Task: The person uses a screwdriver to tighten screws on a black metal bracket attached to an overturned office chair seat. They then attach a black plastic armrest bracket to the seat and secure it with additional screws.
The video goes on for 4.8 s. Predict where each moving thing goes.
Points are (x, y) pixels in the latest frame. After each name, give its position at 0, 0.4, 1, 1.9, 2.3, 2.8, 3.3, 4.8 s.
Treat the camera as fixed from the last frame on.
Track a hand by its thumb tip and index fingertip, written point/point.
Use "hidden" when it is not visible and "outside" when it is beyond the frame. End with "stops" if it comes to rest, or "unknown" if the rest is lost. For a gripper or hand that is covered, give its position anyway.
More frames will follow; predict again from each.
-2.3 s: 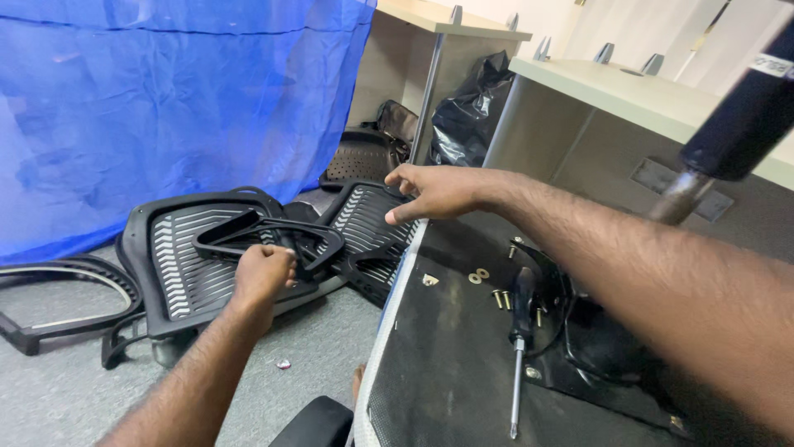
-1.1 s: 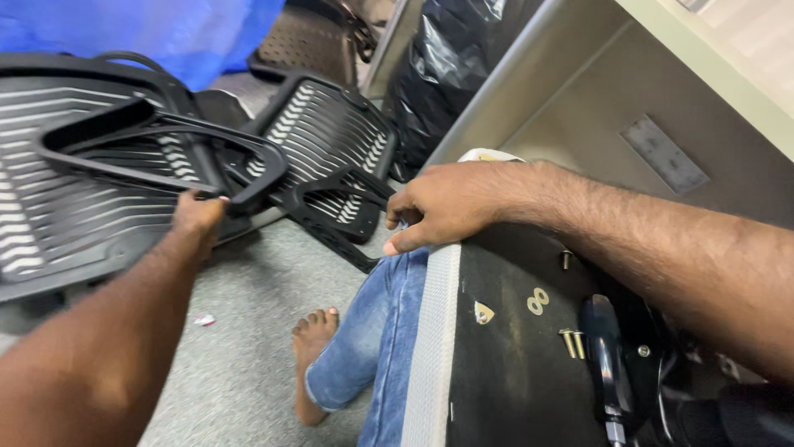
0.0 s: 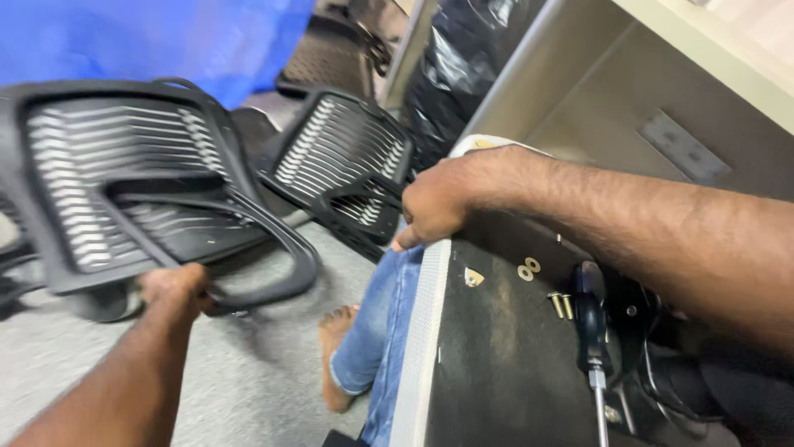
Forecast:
black plastic armrest: (205, 246) (283, 306) (354, 230) (378, 244) (382, 264) (392, 275) stops
left hand: (198, 271)/(152, 281) (275, 269)/(258, 268) (357, 191)/(306, 183) (414, 258)/(374, 238) (410, 270)/(380, 243) (402, 261)/(403, 232) (405, 239)/(397, 227) (415, 248)/(395, 221)
right hand: (398, 250)/(427, 230) (407, 260)/(432, 242) (422, 162)/(425, 162) (412, 250)/(412, 229) (402, 291)/(410, 243) (428, 283)/(414, 247) (454, 297)/(407, 274) (454, 274)/(446, 240)

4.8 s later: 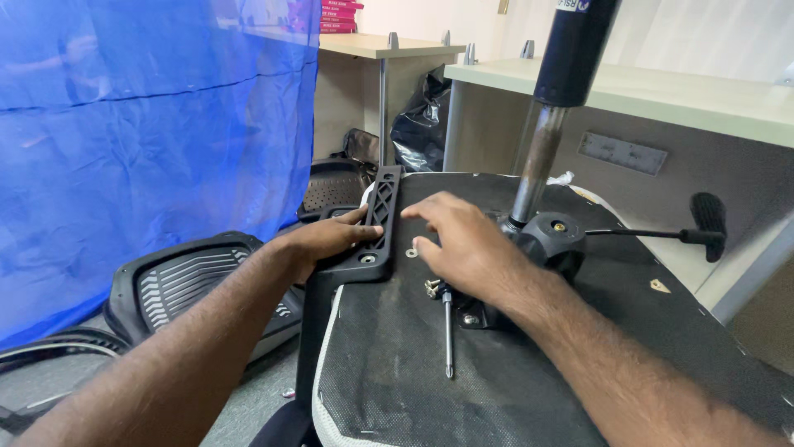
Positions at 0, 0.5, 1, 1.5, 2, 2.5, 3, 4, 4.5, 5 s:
black plastic armrest: (357, 261) (358, 264) (358, 266) (374, 224) (374, 224) (374, 224) (374, 224) (374, 224) (367, 264) (365, 265)
black-handled screwdriver: (447, 308) (459, 308) (443, 184) (478, 144) (496, 133) (493, 138) (466, 98) (423, 128) (390, 159) (382, 172)
small metal screw: (432, 284) (432, 284) (432, 284) (432, 284) (435, 284) (423, 253) (405, 218) (384, 223) (375, 243) (374, 253)
left hand: (379, 230)/(362, 208) (379, 233)/(360, 221) (365, 245)/(358, 234) (415, 283)/(446, 272) (429, 290)/(447, 283) (438, 264)/(442, 258) (405, 225)/(407, 219) (377, 228)/(382, 222) (376, 256)/(375, 243) (376, 273)/(374, 243)
right hand: (414, 248)/(406, 218) (427, 251)/(422, 220) (447, 135)/(458, 87) (469, 96)/(484, 37) (484, 84)/(503, 23) (481, 93)/(498, 34) (453, 49)/outside (417, 79)/(438, 29) (381, 121)/(394, 69) (368, 133)/(379, 76)

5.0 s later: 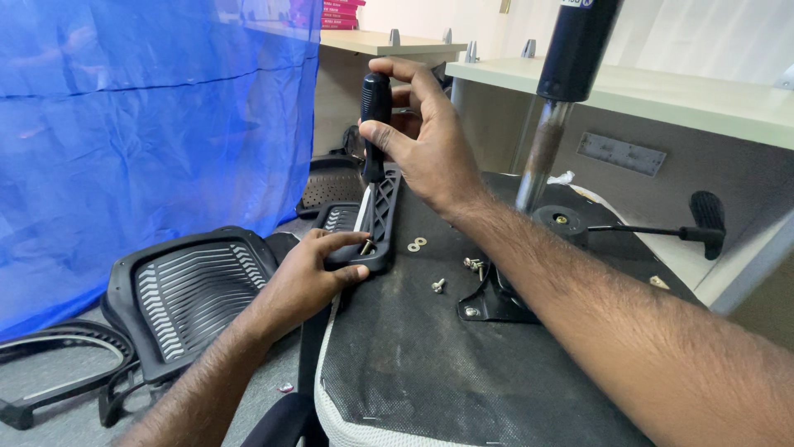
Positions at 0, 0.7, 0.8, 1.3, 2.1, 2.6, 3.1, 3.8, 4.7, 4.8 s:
black-handled screwdriver: (373, 159) (380, 155) (384, 157) (402, 148) (400, 155) (391, 161) (380, 165) (365, 164) (359, 164) (356, 167)
left hand: (369, 268)/(368, 238) (363, 247)/(367, 247) (363, 249)/(369, 247) (367, 249)/(367, 255) (368, 271)/(363, 238) (365, 271)/(366, 238) (364, 277)/(363, 244) (366, 273)/(364, 240) (367, 192)/(347, 159) (370, 177)/(348, 149)
right hand: (364, 126)/(375, 68) (377, 119)/(394, 66) (381, 120)/(397, 67) (405, 113)/(426, 58) (402, 120)/(424, 65) (387, 128)/(408, 72) (371, 132)/(390, 75) (362, 137)/(357, 76) (358, 140)/(348, 77) (352, 142)/(341, 77)

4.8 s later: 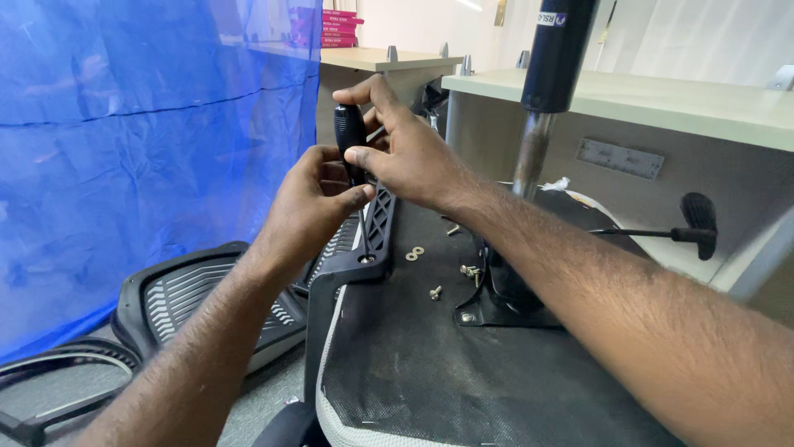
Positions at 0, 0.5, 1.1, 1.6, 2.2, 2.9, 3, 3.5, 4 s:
black-handled screwdriver: (355, 178) (358, 180) (377, 179) stops
left hand: (369, 187)/(348, 162) (359, 177)/(343, 147) (370, 171)/(384, 157) (370, 166)/(352, 130) (381, 162)/(347, 112) (369, 155)/(359, 130) (368, 156)/(360, 131) (349, 137)/(329, 109) (388, 160)/(345, 99)
right hand: (350, 154)/(339, 95) (332, 152)/(350, 100) (390, 141)/(377, 101) (371, 145)/(381, 105) (367, 138)/(388, 107) (397, 113)/(386, 63) (393, 116)/(371, 70) (379, 123)/(380, 101) (358, 130)/(373, 106)

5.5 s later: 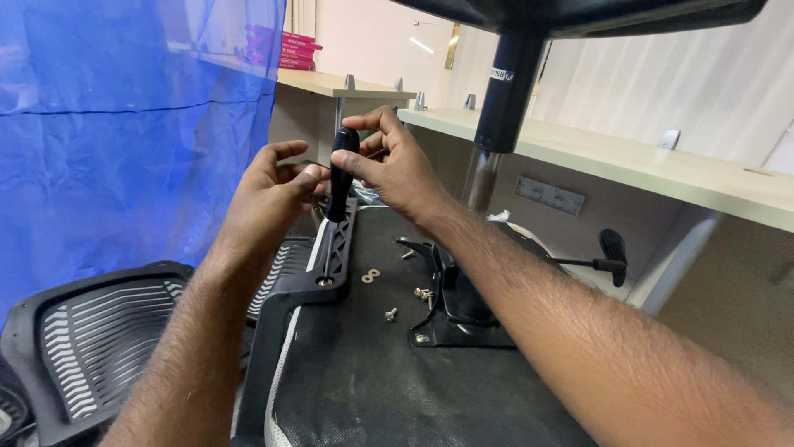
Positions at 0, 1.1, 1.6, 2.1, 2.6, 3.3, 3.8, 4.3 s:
black-handled screwdriver: (337, 202) (336, 206) (323, 203) (327, 203) (336, 206) (333, 204) (321, 200) (334, 203)
left hand: (313, 167)/(305, 146) (341, 189)/(330, 147) (313, 180)/(318, 150) (311, 179)/(327, 161) (327, 196)/(318, 157) (331, 192)/(310, 140) (315, 173)/(311, 151) (324, 175)/(345, 167)
right hand: (337, 156)/(350, 127) (316, 161)/(348, 132) (328, 154)/(339, 114) (330, 158)/(309, 122) (323, 164)/(339, 133) (313, 172)/(349, 133) (369, 124)/(373, 125) (345, 162)/(324, 125)

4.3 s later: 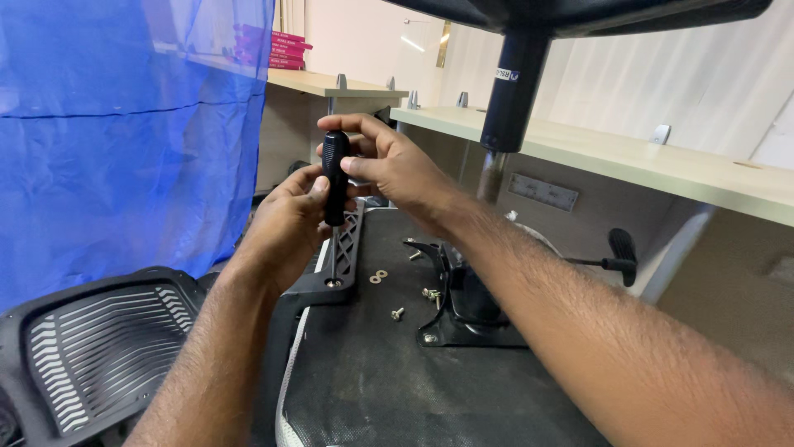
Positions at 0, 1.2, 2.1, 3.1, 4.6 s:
left hand: (322, 175)/(343, 167) (345, 193)/(328, 142) (325, 178)/(321, 156) (320, 172)/(307, 153) (346, 190)/(312, 151)
right hand: (344, 162)/(322, 125) (324, 161)/(353, 136) (356, 134)/(356, 127) (338, 170)/(327, 129) (337, 164)/(349, 149)

